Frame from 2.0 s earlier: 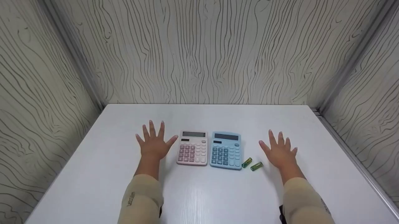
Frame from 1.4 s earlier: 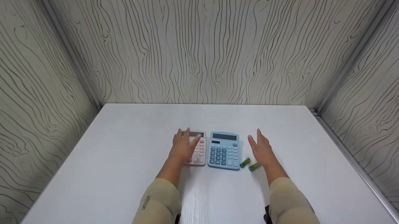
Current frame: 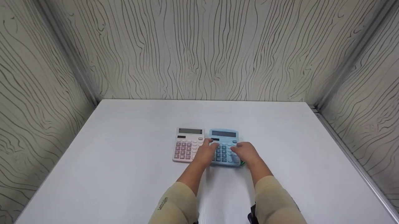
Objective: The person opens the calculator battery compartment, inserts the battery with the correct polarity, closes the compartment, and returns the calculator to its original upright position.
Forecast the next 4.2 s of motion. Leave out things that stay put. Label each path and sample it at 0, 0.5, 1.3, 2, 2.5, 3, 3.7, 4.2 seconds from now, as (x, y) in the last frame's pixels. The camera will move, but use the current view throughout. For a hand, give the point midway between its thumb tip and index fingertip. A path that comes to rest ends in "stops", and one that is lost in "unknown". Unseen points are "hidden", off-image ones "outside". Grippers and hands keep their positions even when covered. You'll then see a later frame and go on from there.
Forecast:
light blue calculator: (224, 148) (225, 146) (225, 138) (225, 135) (232, 139) (232, 138) (229, 138) (226, 138)
left hand: (220, 146) (220, 154) (218, 144) (215, 139) (229, 146) (232, 146) (230, 149) (224, 150)
right hand: (240, 151) (241, 149) (243, 143) (240, 143) (235, 141) (238, 137) (236, 138) (240, 136)

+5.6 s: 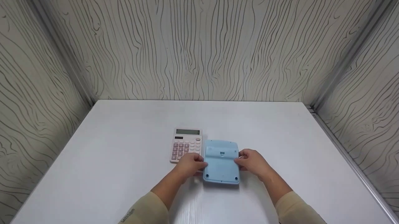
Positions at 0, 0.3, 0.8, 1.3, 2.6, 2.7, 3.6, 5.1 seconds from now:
light blue calculator: (221, 162) (221, 169) stops
light blue battery cover: (222, 150) (222, 157) (221, 160) (219, 159) (219, 160) (219, 159) (217, 159) hidden
left hand: (212, 169) (211, 177) (210, 181) (210, 180) (210, 177) stops
right hand: (239, 164) (239, 170) (238, 174) (237, 174) (228, 164) (227, 165) (223, 166) (230, 162)

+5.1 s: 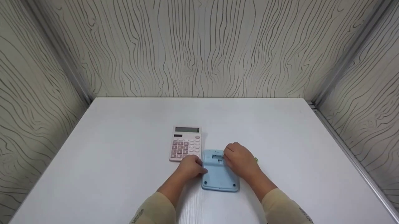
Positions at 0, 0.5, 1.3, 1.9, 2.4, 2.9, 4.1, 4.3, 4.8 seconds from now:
light blue battery cover: hidden (241, 147) (261, 155) (260, 155) hidden hidden hidden hidden (264, 156)
green AA battery: (252, 162) (252, 162) (252, 162) (252, 162) (252, 162) (251, 164) (244, 155) (239, 154) (227, 152)
right hand: (230, 160) (251, 155) (268, 163) (268, 163) (258, 165) (257, 170) (249, 162) (243, 161) (228, 157)

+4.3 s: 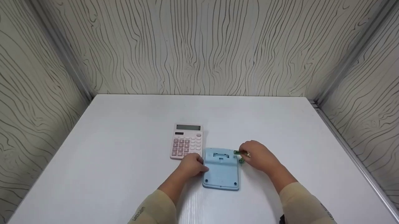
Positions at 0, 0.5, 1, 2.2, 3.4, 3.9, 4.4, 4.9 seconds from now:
green AA battery: (241, 152) (229, 150) (224, 147) (217, 155) (218, 156) stops
right hand: (245, 160) (230, 155) (226, 152) (219, 163) (222, 165) (232, 163) (237, 164) (252, 157)

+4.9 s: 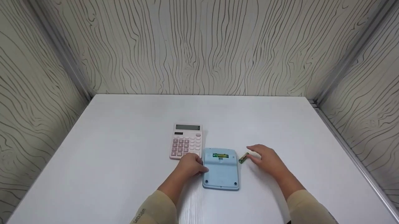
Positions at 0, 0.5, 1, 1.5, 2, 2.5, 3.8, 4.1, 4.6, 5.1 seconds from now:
light blue battery cover: (265, 155) (264, 155) (261, 156) (259, 154) (254, 148) (234, 150) (217, 151) (218, 152) (217, 153) (218, 155)
right hand: (251, 157) (267, 162) (266, 163) (268, 162) (262, 157) (241, 159) (225, 161) stops

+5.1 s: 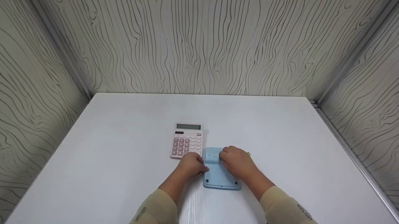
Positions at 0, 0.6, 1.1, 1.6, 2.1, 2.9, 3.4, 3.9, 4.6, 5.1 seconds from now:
light blue calculator: (221, 169) (221, 169) (222, 169) (221, 169) (223, 168) (229, 152) (229, 152) (233, 144) (233, 144) (228, 139)
light blue battery cover: (218, 155) (218, 156) (219, 155) (221, 155) (223, 155) (234, 140) (233, 139) hidden hidden hidden
left hand: (211, 173) (211, 173) (211, 173) (211, 173) (212, 172) (225, 157) (229, 157) (230, 150) (232, 154) (223, 149)
right hand: (225, 163) (227, 164) (228, 165) (239, 163) (238, 163) (239, 146) (239, 143) (243, 138) (249, 135) (248, 137)

